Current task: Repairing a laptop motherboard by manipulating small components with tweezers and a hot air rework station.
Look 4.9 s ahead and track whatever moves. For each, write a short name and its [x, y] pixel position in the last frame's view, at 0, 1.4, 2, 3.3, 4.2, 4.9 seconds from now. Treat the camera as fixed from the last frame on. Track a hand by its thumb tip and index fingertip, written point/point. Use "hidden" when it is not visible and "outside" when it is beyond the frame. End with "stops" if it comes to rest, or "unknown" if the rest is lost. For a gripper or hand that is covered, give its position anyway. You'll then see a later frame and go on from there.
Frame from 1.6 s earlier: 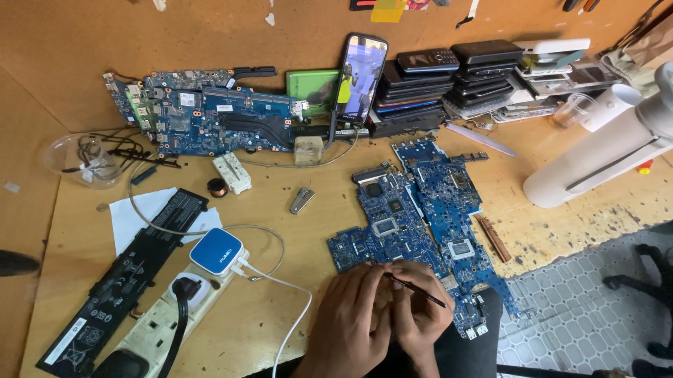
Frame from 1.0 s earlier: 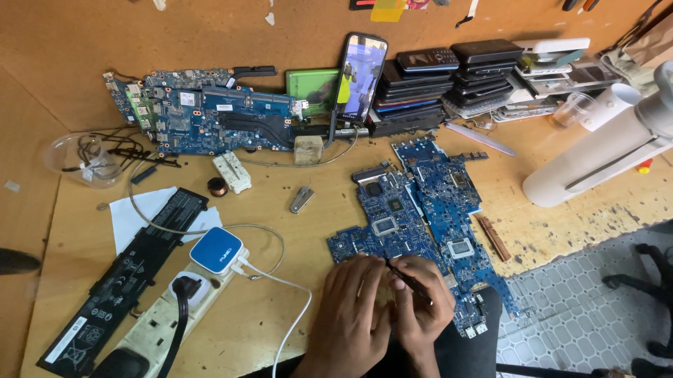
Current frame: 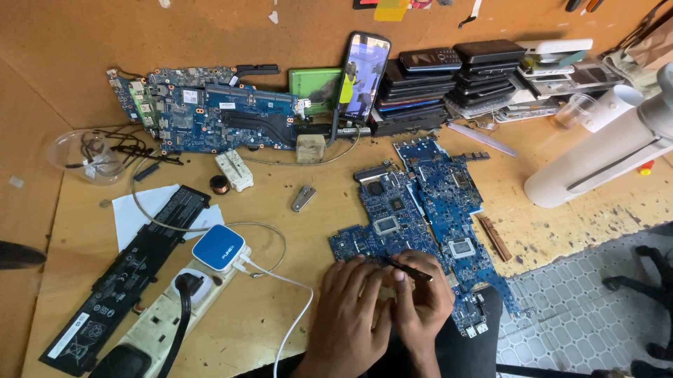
left hand: [388, 299]/[389, 275] [374, 278]/[347, 236] stops

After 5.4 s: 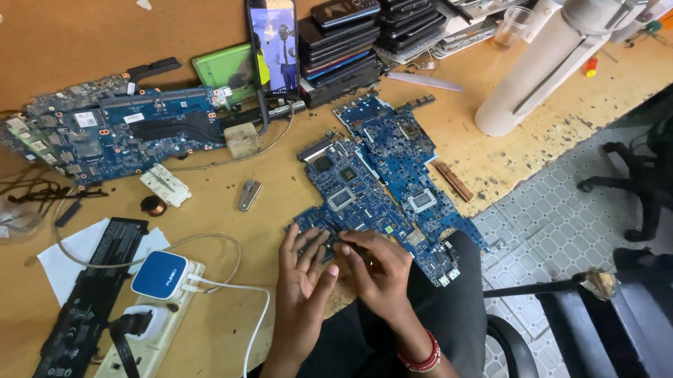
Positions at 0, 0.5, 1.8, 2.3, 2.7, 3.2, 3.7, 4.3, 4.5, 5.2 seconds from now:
black tweezers: [356, 249] [355, 249] [357, 249] [352, 250] [349, 253] [349, 253] [342, 243] [344, 242] [343, 242] [342, 249]

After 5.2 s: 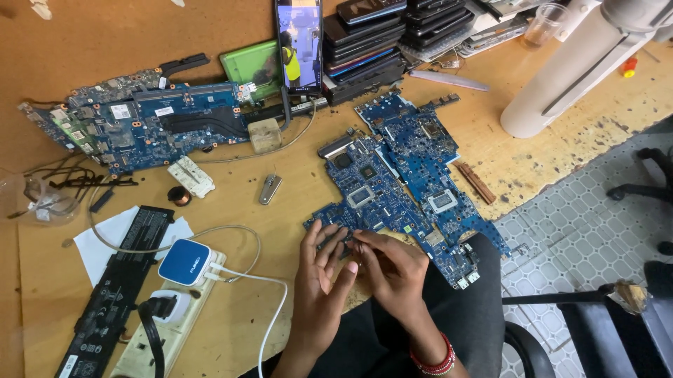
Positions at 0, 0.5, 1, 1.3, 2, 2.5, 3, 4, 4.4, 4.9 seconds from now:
left hand: [350, 260]/[318, 218] [349, 261]/[319, 219] [351, 261]/[322, 219] [346, 259]/[331, 221] [346, 258]/[343, 225] [347, 259]/[333, 219] [347, 258]/[330, 216] [344, 256]/[349, 228] stops

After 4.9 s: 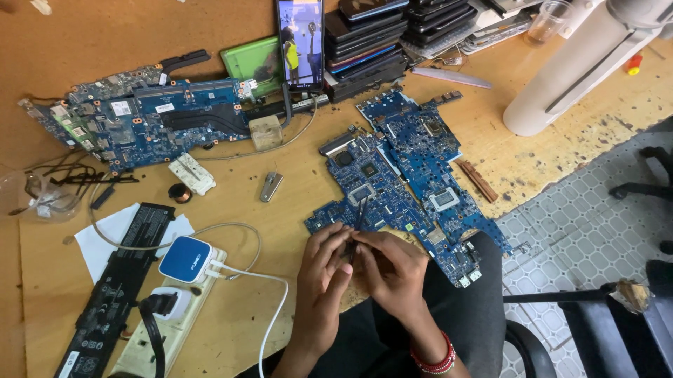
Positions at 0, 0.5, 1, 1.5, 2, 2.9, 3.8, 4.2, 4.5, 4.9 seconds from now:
black tweezers: [356, 233] [359, 231] [357, 232] [348, 246] [354, 238] [349, 240] [354, 233] stops
left hand: [346, 260]/[351, 227] [345, 255]/[345, 223] [357, 261]/[351, 227] [350, 259]/[351, 228] [357, 261]/[354, 228] stops

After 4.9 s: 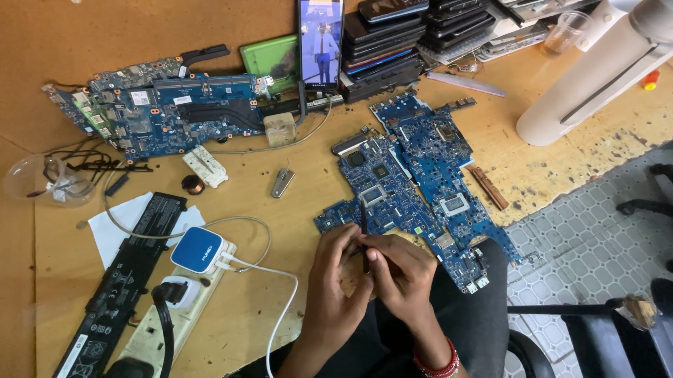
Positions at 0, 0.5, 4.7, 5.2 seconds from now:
black tweezers: [364, 235] [365, 232] [367, 324] [372, 311]
left hand: [369, 264]/[359, 225] [366, 266]/[358, 226] [361, 285]/[373, 271] outside

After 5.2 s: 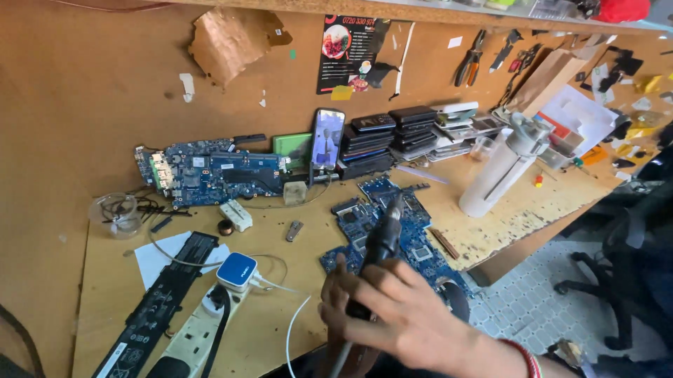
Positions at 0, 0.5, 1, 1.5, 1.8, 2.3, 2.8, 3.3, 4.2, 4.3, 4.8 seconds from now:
black tweezers: [373, 309] [382, 283] [392, 251] [450, 275] [390, 258] [385, 260] [388, 259] [394, 244] [384, 237] stops
black hot air gun handpiece: [376, 257] [346, 258] [363, 264] [336, 265] [325, 266] [315, 260] [312, 256] [307, 260] stops
left hand: [383, 375]/[383, 355] [355, 355]/[348, 339] [382, 236]/[362, 238] [348, 248]/[361, 239] [342, 251]/[349, 241] [334, 251]/[332, 236] [333, 250]/[327, 233] [328, 250]/[321, 235] [330, 253]/[324, 236] stops
right hand: [353, 326]/[320, 318] [336, 320]/[317, 300] [380, 272]/[372, 278] [459, 281]/[462, 278] [379, 257]/[382, 254] [379, 259]/[379, 258] [380, 257]/[381, 256] [386, 245]/[396, 234] [378, 242]/[390, 226] stops

